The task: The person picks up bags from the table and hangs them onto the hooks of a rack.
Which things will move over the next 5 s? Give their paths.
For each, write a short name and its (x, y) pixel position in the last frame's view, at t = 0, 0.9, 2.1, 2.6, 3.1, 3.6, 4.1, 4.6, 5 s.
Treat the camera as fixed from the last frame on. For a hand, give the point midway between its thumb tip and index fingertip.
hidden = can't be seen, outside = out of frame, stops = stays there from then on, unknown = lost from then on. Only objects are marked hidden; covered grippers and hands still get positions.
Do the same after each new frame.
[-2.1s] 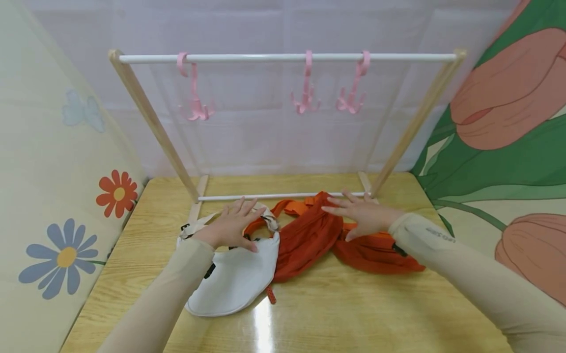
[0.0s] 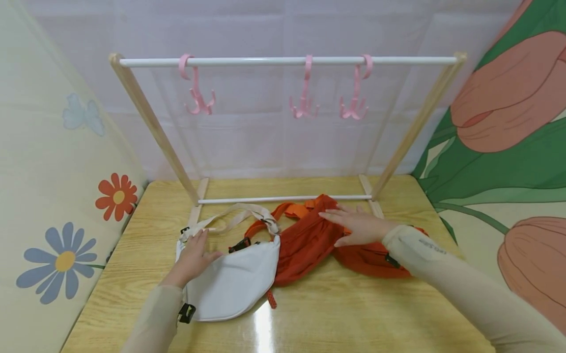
white waist bag: (233, 281) (233, 281) (230, 285) (234, 279) (237, 261) (245, 235) (254, 225) (260, 220) (266, 215)
left hand: (215, 243) (189, 259) (181, 269) (179, 251) (186, 224) (198, 203) (200, 199) (200, 198) (207, 200)

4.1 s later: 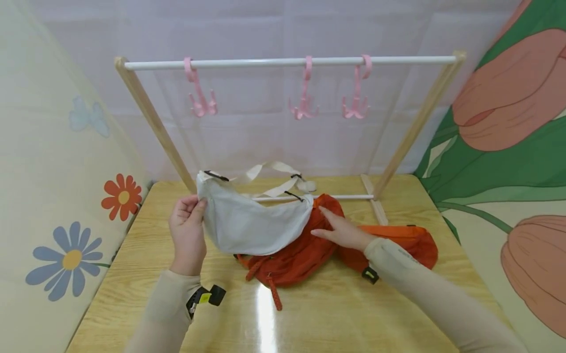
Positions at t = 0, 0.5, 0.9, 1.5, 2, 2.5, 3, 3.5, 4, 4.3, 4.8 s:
white waist bag: (255, 223) (261, 219) (267, 214) (277, 214) (289, 215) (309, 217) (321, 216) (320, 211) (319, 209) stops
left hand: (202, 198) (202, 198) (209, 199) (219, 209) (223, 214) (241, 224) (270, 250) (284, 250) (288, 254) (287, 252) (284, 261)
right hand: (319, 219) (317, 211) (316, 216) (323, 211) (339, 203) (351, 197) (354, 190) (353, 182) (351, 180) (350, 178) (349, 176)

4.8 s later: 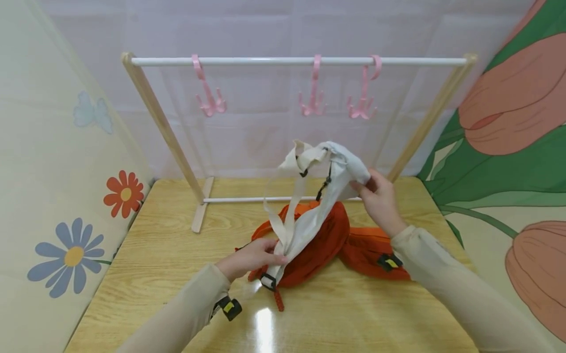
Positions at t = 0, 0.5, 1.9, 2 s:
white waist bag: (324, 207) (322, 212) (307, 225) (307, 227)
left hand: (288, 262) (269, 245) (233, 159) (234, 154)
right hand: (356, 178) (365, 182) (357, 218) (354, 221)

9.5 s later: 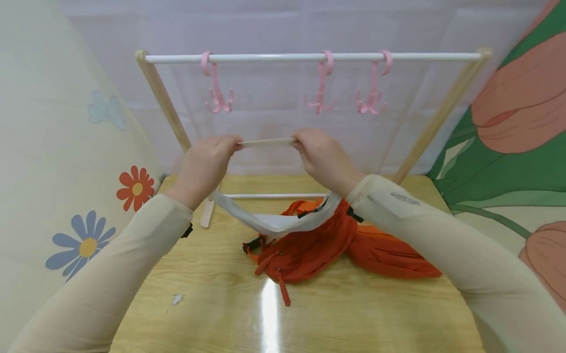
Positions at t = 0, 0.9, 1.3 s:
white waist bag: (278, 224) (257, 217) (252, 215)
left hand: (242, 145) (216, 138) (210, 134)
right hand: (295, 142) (273, 137) (269, 134)

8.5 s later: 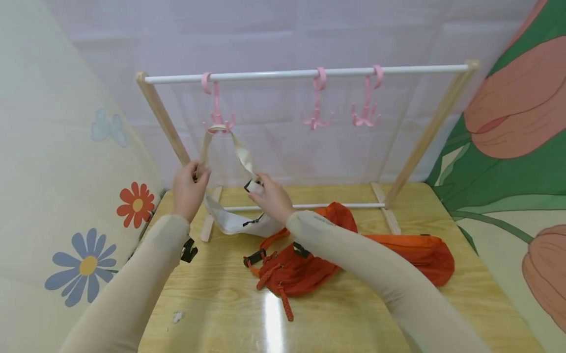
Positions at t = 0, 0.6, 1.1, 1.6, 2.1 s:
white waist bag: (241, 223) (239, 223) (245, 214) (240, 207) (240, 207)
left hand: (206, 166) (203, 176) (207, 196) (234, 232) (248, 253)
right hand: (253, 184) (263, 194) (279, 206) (292, 216) (307, 219)

